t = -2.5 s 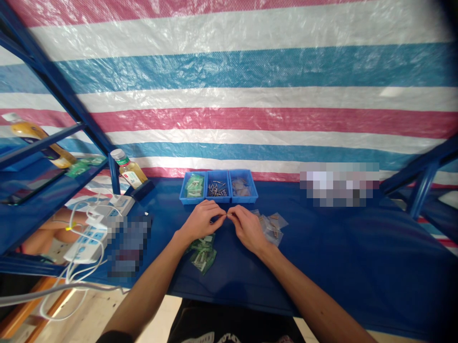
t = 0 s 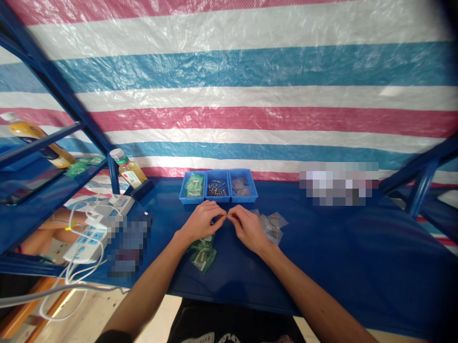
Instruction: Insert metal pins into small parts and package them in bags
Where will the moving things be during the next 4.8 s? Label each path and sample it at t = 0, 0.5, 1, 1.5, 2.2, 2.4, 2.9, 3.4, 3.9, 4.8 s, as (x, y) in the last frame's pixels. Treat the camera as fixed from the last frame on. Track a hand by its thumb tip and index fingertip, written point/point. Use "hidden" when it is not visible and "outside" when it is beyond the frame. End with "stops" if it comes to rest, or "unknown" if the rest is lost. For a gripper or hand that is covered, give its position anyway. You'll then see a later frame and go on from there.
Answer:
thin metal pin: (227, 213) (228, 212) (212, 192) hidden hidden hidden hidden hidden hidden hidden
small clear plastic bag: hidden hidden hidden (244, 227) (231, 219) (228, 218) stops
left hand: (225, 217)/(226, 221) (224, 213)/(225, 216) (210, 196)/(209, 194) (216, 204)/(219, 196) (228, 220)/(229, 216) (227, 218)/(227, 218) stops
right hand: (232, 216)/(228, 219) (234, 210)/(232, 216) (234, 211)/(231, 214) (242, 215)/(245, 215) (228, 222)/(232, 220) (228, 219)/(230, 219) stops

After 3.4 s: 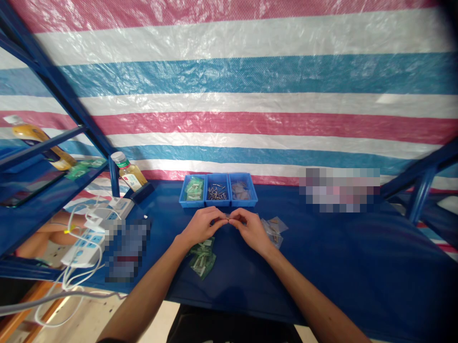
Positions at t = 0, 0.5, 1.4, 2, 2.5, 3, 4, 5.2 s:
left hand: (227, 222)/(227, 221) (226, 222)/(227, 222) (225, 220)/(225, 222) (225, 222)/(226, 221) (226, 222)/(227, 218) (224, 219)/(227, 210) (227, 222)/(226, 220) (228, 222)/(224, 224)

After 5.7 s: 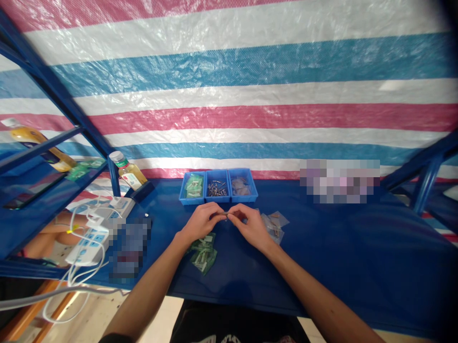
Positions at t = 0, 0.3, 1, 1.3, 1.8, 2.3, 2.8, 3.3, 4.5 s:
small clear plastic bag: (227, 216) (228, 219) (227, 217) (227, 214) (227, 215) (225, 212) (241, 186) hidden hidden
left hand: (226, 216)/(224, 218) (228, 219)/(226, 218) (227, 217)/(225, 218) (227, 217)/(226, 218) (227, 216)/(225, 217) (225, 212)/(225, 204) (219, 206)/(222, 200) (215, 201)/(217, 202) (223, 213)/(225, 212)
right hand: (229, 216)/(228, 217) (230, 215)/(229, 217) (230, 215)/(230, 219) (229, 216)/(228, 216) (230, 216)/(229, 215) (232, 214)/(228, 213) (240, 205)/(239, 192) (221, 227)/(216, 227) (232, 211)/(230, 215)

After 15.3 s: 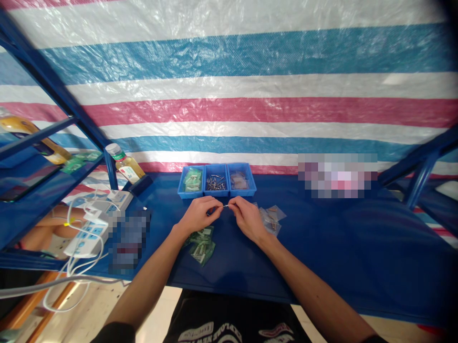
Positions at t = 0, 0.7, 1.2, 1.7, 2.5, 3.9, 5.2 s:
thin metal pin: (225, 206) (226, 204) (226, 203) (227, 203) (247, 172) hidden hidden
small green plastic bag: (203, 251) (203, 251) (203, 251) (203, 251) (203, 251) (201, 252) (226, 209)
left hand: (222, 209)/(223, 210) (221, 208)/(222, 210) (220, 207)/(221, 210) (220, 207)/(221, 209) (209, 199)/(211, 201) (204, 198)/(201, 204) (223, 212)/(215, 216)
right hand: (231, 205)/(229, 209) (233, 201)/(233, 210) (234, 202)/(232, 205) (234, 201)/(234, 209) (255, 176)/(253, 177) (212, 254)/(211, 255) (225, 212)/(226, 213)

